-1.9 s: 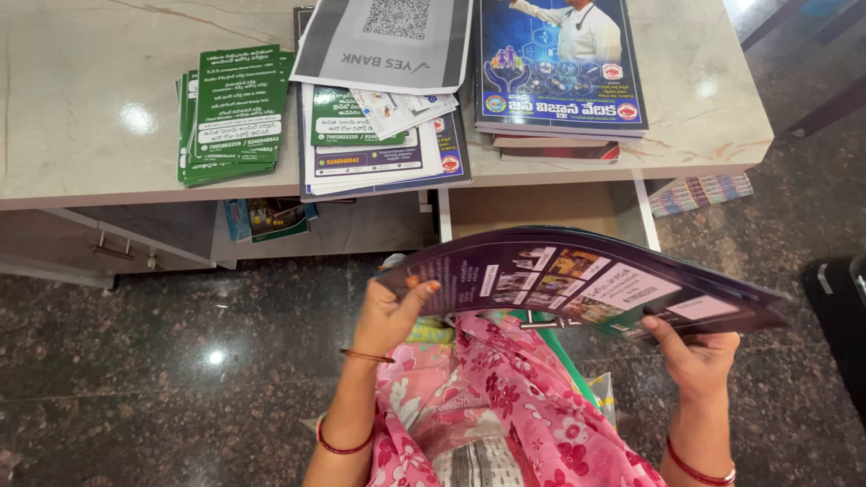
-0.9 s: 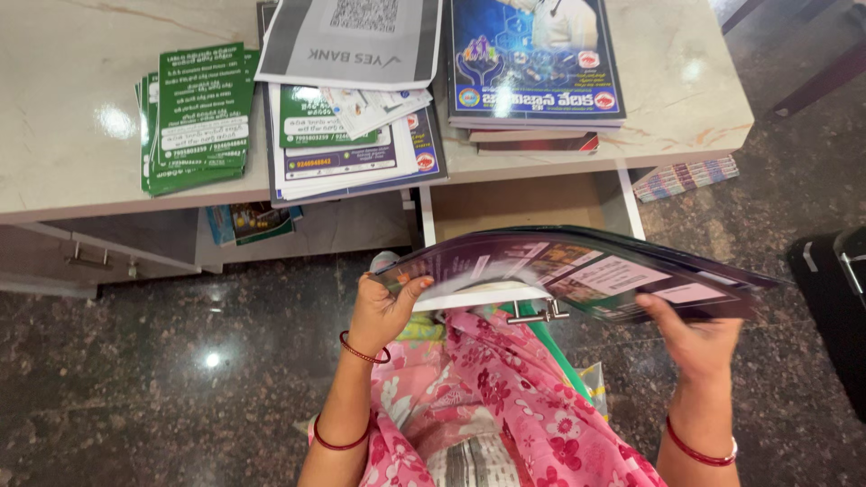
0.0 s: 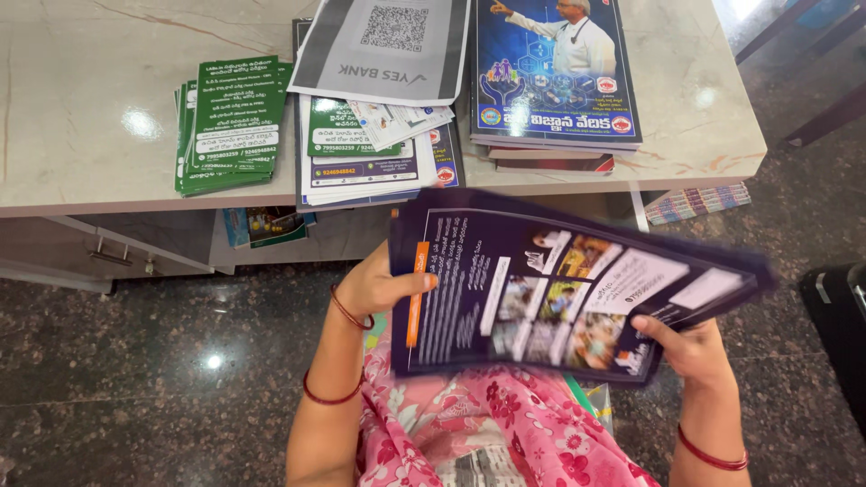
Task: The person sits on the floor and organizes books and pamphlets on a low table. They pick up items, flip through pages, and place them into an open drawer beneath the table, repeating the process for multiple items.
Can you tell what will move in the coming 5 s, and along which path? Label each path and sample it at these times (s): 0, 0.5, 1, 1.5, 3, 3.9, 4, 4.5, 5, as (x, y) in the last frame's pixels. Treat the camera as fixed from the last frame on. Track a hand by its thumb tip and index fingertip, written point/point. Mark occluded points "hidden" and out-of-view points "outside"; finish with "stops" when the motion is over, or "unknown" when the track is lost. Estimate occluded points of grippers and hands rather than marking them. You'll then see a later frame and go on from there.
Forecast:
stack of dark purple brochures: (555, 291) (501, 337) (503, 349) (510, 357) (542, 287) (482, 350) (478, 357) (469, 372) (558, 244)
left hand: (442, 281)/(456, 234) (362, 241)/(405, 223) (363, 262)/(403, 249) (374, 272)/(418, 249) (446, 303)/(443, 297) (385, 246)/(422, 220) (404, 254)/(436, 231) (411, 311)/(440, 300) (417, 245)/(415, 251)
right hand: (639, 324)/(647, 292) (615, 341)/(595, 315) (617, 353)/(596, 325) (596, 344)/(590, 328) (633, 330)/(635, 313) (578, 351)/(564, 331) (571, 351)/(558, 334) (560, 363)/(546, 347) (664, 283)/(669, 241)

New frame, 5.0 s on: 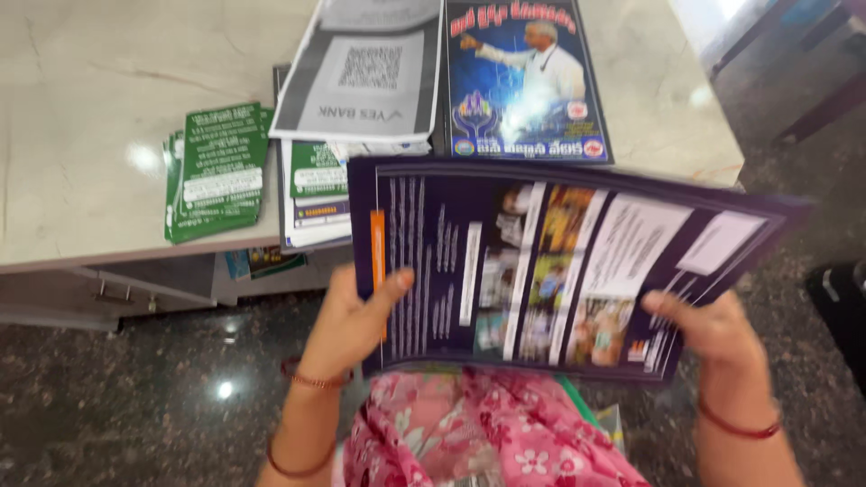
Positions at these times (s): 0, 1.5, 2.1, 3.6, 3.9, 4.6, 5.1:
stack of dark purple brochures: (541, 268) (584, 83) (631, 376) (498, 261) (496, 259) (497, 273) (495, 277)
left hand: (403, 278)/(402, 284) (460, 98)/(456, 101) (530, 314)/(506, 315) (475, 343)/(475, 331) (477, 316)/(482, 305) (467, 342)/(476, 321) (475, 362)/(475, 320)
right hand: (650, 300)/(652, 258) (673, 141)/(676, 117) (724, 457)/(719, 434) (505, 310)/(495, 307) (501, 306)/(493, 308) (554, 312)/(556, 308) (562, 309)/(556, 304)

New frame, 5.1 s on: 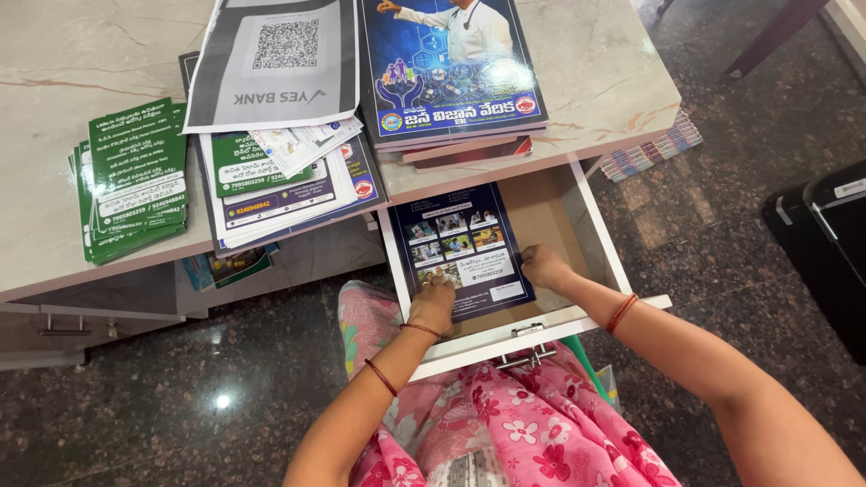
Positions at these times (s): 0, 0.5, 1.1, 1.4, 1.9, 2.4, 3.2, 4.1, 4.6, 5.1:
stack of dark purple brochures: (457, 243) (453, 240) (448, 239) (449, 232) (452, 218) hidden hidden hidden hidden hidden
YES BANK QR code sheet: (284, 43) (284, 43) (219, 64) (391, 198) (461, 319) (469, 254) (455, 248) (460, 247) (459, 246) (442, 242)
left hand: (449, 331)/(444, 289) (444, 305)/(445, 289) (462, 298)/(453, 285) (346, 276)/(390, 268) (421, 334)/(414, 311) (422, 263)/(411, 243) (475, 310)/(455, 252) (460, 323)/(457, 248) (468, 323)/(456, 254) (383, 108)/(360, 109)
right hand: (529, 264)/(524, 260) (446, 244)/(447, 236) (352, 97)/(328, 75) (551, 284)/(524, 281) (584, 369)/(563, 353) (567, 307)/(547, 295) (529, 294)/(526, 297) (518, 253)/(525, 241) (511, 235)/(519, 225) (542, 97)/(544, 117)

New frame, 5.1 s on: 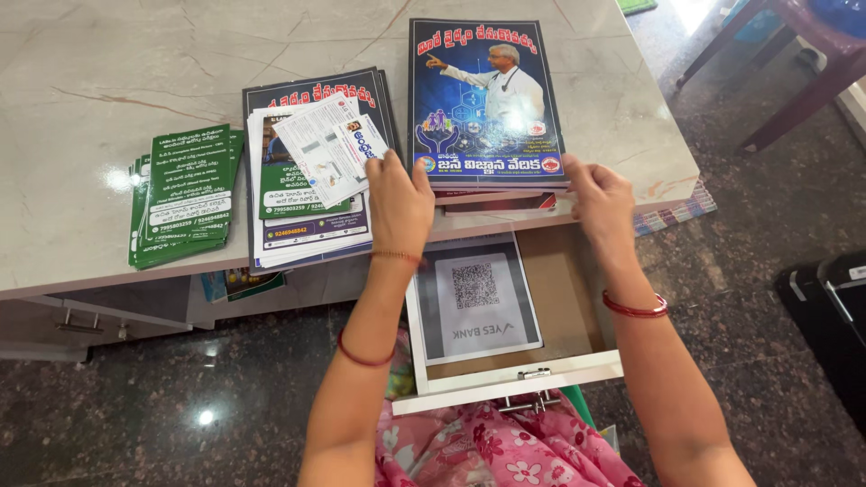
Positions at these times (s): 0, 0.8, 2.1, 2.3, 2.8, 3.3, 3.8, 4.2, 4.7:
blue booklet with doctor cover: (484, 97) (541, 206) (526, 266) (529, 267) (529, 272) (529, 269) (535, 276) stops
blue booklet with doctor cover: hidden (478, 103) (478, 103) (478, 103) (478, 103) (478, 103) (478, 103) (485, 121) (535, 239)
left hand: (422, 156)/(400, 154) (497, 326)/(475, 314) (487, 268)/(463, 245) (496, 265)/(471, 232) (499, 280)/(470, 259) (494, 278)/(488, 263) (439, 200)/(426, 185) (435, 182)/(410, 192) (485, 293)/(476, 282)
right hand: (567, 159)/(567, 177) (622, 286)/(613, 254) (576, 297)/(588, 273) (568, 309)/(590, 277) (565, 342)/(545, 331) (563, 341)/(544, 323) (579, 221)/(576, 219) (564, 180)/(561, 190) (616, 307)/(604, 281)

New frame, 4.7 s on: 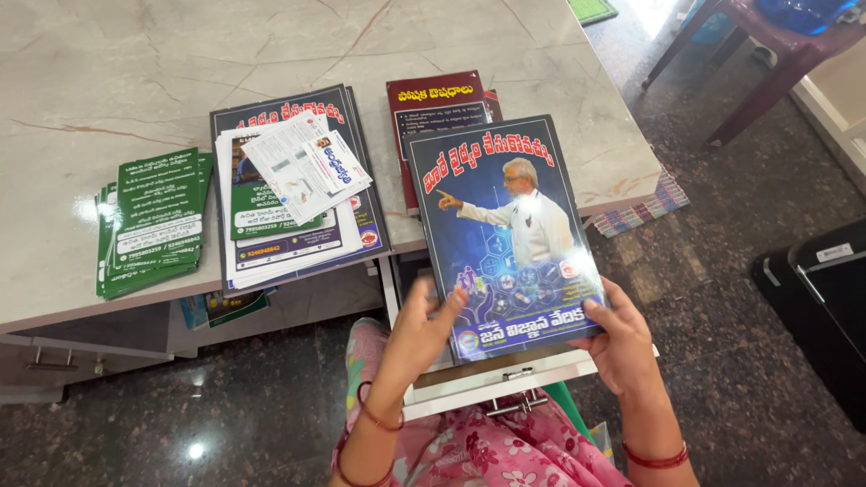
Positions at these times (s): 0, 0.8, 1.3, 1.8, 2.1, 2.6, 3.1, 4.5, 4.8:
blue booklet with doctor cover: (507, 237) (524, 330) (504, 276) (519, 271) (517, 276) (520, 277) (488, 261) stops
left hand: (462, 291)/(455, 283) (474, 351)/(453, 316) (452, 288)/(448, 264) (486, 293)/(459, 274) (478, 299)/(459, 281) (490, 298)/(460, 275) (309, 239)/(311, 239) (253, 194)/(234, 220) (254, 209)/(228, 233)
right hand: (591, 298)/(578, 274) (599, 371)/(596, 345) (527, 337)/(532, 297) (524, 359)/(527, 345) (525, 361)/(524, 348) (521, 361)/(522, 344) (484, 323)/(482, 301) (301, 211)/(336, 185) (293, 216)/(327, 192)

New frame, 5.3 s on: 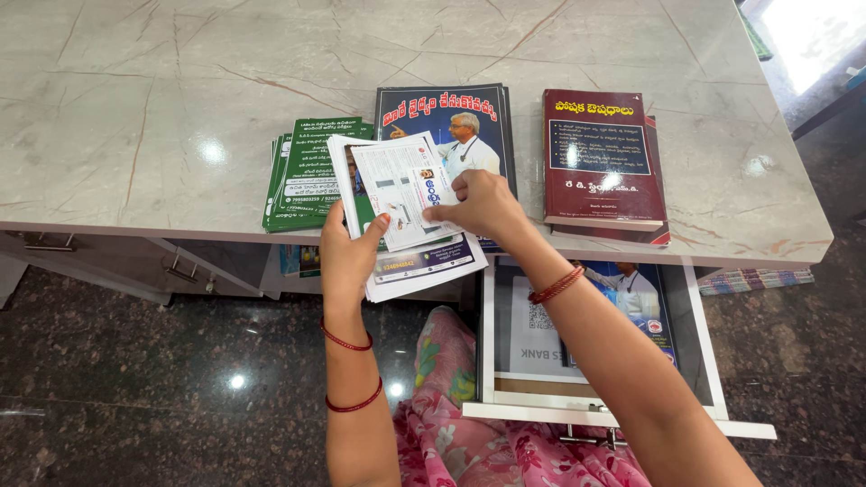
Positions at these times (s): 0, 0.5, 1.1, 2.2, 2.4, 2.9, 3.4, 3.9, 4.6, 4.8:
blue booklet with doctor cover: (445, 165) (449, 176) (460, 221) (497, 394) (533, 426) (600, 324) (608, 315) (623, 317) (613, 315) (615, 315)
bunch of white flyers with newspaper clipping: (405, 212) (313, 185) (320, 160) (313, 159) stops
left hand: (385, 216)/(370, 203) (298, 187)/(285, 179) (311, 168)/(289, 173) (443, 456)/(425, 398) (479, 475)/(464, 419) (550, 347)/(539, 309) (571, 341)/(540, 308) (584, 328)/(570, 329) (562, 336)/(566, 340) (566, 337)/(571, 341)
right hand: (430, 219)/(463, 190) (440, 273)/(461, 203) (470, 314)/(477, 269) (586, 445)/(570, 409) (627, 462)/(608, 432) (645, 352)/(652, 351) (638, 362)/(653, 351) (637, 392)/(635, 381) (635, 380)/(638, 371) (630, 387)/(637, 375)

